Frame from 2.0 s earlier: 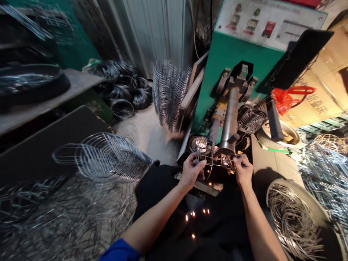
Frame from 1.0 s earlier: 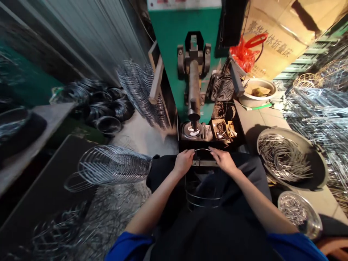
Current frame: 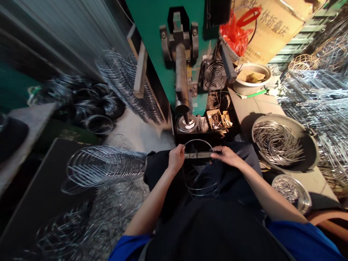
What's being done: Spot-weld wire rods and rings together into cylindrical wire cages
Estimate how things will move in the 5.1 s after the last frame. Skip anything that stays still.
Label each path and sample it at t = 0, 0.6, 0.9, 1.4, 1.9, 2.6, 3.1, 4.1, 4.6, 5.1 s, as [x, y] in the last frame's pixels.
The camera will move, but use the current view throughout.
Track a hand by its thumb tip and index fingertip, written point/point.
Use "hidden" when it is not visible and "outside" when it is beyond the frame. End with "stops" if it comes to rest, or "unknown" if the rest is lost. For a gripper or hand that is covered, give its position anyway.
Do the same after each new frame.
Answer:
cylindrical wire cage: [201, 172] [201, 171] [201, 169] [200, 169] [200, 167] [200, 166] [200, 165] [199, 167] [202, 161] [193, 150]
left hand: [184, 147]/[186, 149] [185, 142]/[186, 145] [180, 136]/[182, 138] [178, 133]/[179, 137] [177, 131]/[178, 134] [177, 131]/[178, 134] [177, 131]/[178, 134] [171, 147]/[168, 141] [194, 173]/[187, 162] [196, 164]/[180, 153]
right hand: [210, 154]/[210, 154] [207, 139]/[204, 133] [201, 132]/[201, 129] [199, 128]/[199, 132] [197, 126]/[198, 130] [197, 125]/[198, 128] [197, 126]/[198, 128] [206, 131]/[210, 138] [276, 163]/[276, 166] [281, 187]/[289, 193]

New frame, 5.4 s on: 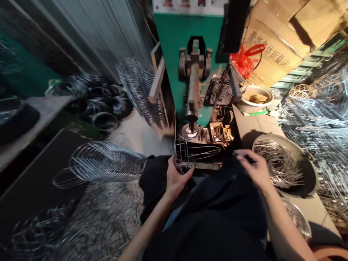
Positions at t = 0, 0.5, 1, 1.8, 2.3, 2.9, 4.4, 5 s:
cylindrical wire cage: [192, 154] [183, 149] [179, 141] [178, 138] [178, 134] [178, 139] [192, 160] [184, 152]
small metal wire piece: [235, 154] [195, 142] [192, 134] [192, 132] [193, 132] hidden hidden hidden
left hand: [192, 168]/[178, 155] [183, 161]/[169, 150] [180, 154]/[166, 144] [178, 150]/[165, 140] [177, 144]/[167, 134] [177, 155]/[169, 153] [190, 175]/[181, 168] [184, 164]/[173, 162]
right hand: [241, 157]/[238, 154] [200, 147]/[193, 145] [195, 140]/[191, 140] [194, 138]/[190, 137] [196, 130]/[199, 133] [237, 145]/[237, 146] [274, 188]/[275, 191] unknown

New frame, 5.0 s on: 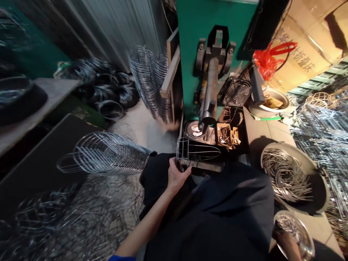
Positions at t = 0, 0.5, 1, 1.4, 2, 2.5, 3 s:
cylindrical wire cage: [192, 153] [191, 152] [188, 149] [186, 142] [186, 139] [187, 141] [186, 138]
small metal wire piece: hidden [268, 169] [206, 142] [204, 137] [203, 134] [207, 136] [207, 135]
left hand: [191, 167]/[180, 163] [189, 165]/[178, 161] [187, 162]/[175, 159] [186, 159]/[174, 156] [185, 156]/[174, 154] [185, 156]/[174, 154] [185, 152]/[174, 150]

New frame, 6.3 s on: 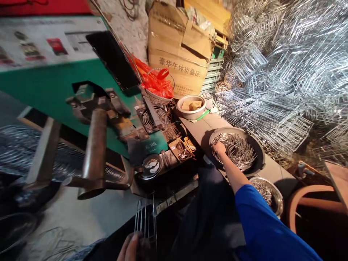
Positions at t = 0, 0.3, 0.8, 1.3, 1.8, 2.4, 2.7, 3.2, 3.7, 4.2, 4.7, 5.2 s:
cylindrical wire cage: hidden [147, 219] [117, 237] [109, 244] [124, 219] [124, 207] [123, 202] [123, 197] [121, 197] [124, 195] [123, 204] [123, 204]
U-shaped wire rod: hidden hidden [179, 165] [152, 194] [146, 195] [143, 190] [141, 187] [141, 184] [140, 184] [143, 183] hidden hidden

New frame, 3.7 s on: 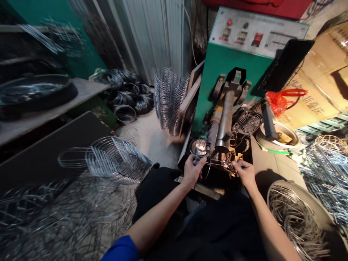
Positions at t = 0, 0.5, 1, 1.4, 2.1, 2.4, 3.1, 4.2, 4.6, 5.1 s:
cylindrical wire cage: [203, 158] [206, 159] [203, 165] [206, 165] [203, 174] [197, 176] [199, 173] [203, 168] [204, 168] [200, 185]
U-shaped wire rod: hidden hidden hidden hidden [303, 184] [242, 181] [222, 176] [223, 169] [224, 169] hidden
left hand: [205, 158]/[199, 162] [205, 158]/[199, 161] [209, 168]/[201, 162] [213, 170]/[203, 164] [203, 192]/[196, 177] [196, 193]/[191, 176] [198, 187]/[192, 173] [203, 177]/[196, 163] [204, 175]/[197, 164] [194, 195]/[186, 172]
right hand: [232, 161]/[243, 172] [233, 161]/[240, 172] [279, 201]/[281, 202] [278, 210]/[276, 206] [316, 192]/[305, 193] [264, 176]/[262, 186] [235, 173]/[243, 184] [236, 164]/[241, 173] [237, 162]/[244, 172] [240, 189]/[238, 191]

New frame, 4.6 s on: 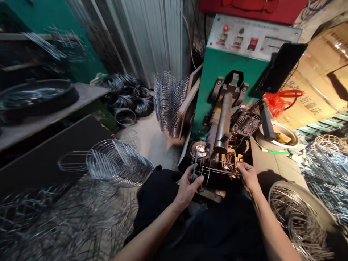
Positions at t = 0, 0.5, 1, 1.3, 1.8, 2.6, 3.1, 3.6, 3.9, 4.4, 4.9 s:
cylindrical wire cage: [204, 168] [201, 186] [188, 213] [197, 193] [201, 175] [204, 166] [205, 165] [207, 167] [207, 167] [205, 161] [207, 160]
left hand: [204, 176]/[198, 165] [194, 195]/[187, 173] [178, 230]/[182, 212] [188, 202]/[187, 182] [198, 180]/[192, 165] [203, 172]/[196, 160] [204, 170]/[198, 158] [204, 170]/[198, 159] [204, 170]/[199, 160] [204, 163]/[198, 156] [205, 160]/[200, 153]
right hand: [237, 162]/[244, 172] [241, 189]/[239, 191] [225, 217]/[226, 217] [239, 202]/[241, 202] [233, 172]/[242, 181] [231, 163]/[242, 171] [232, 162]/[241, 170] [235, 170]/[236, 174] [231, 167]/[232, 174] [227, 161]/[231, 168] [228, 159]/[231, 165]

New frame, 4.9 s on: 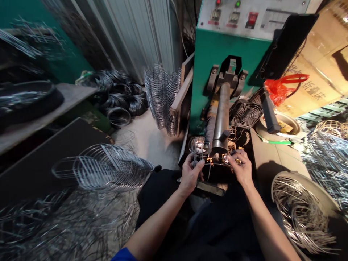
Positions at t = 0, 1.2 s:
cylindrical wire cage: [206, 159] [206, 233]
left hand: [204, 160]/[198, 152] [199, 189]/[203, 184]
right hand: [228, 156]/[232, 162] [228, 200]/[222, 190]

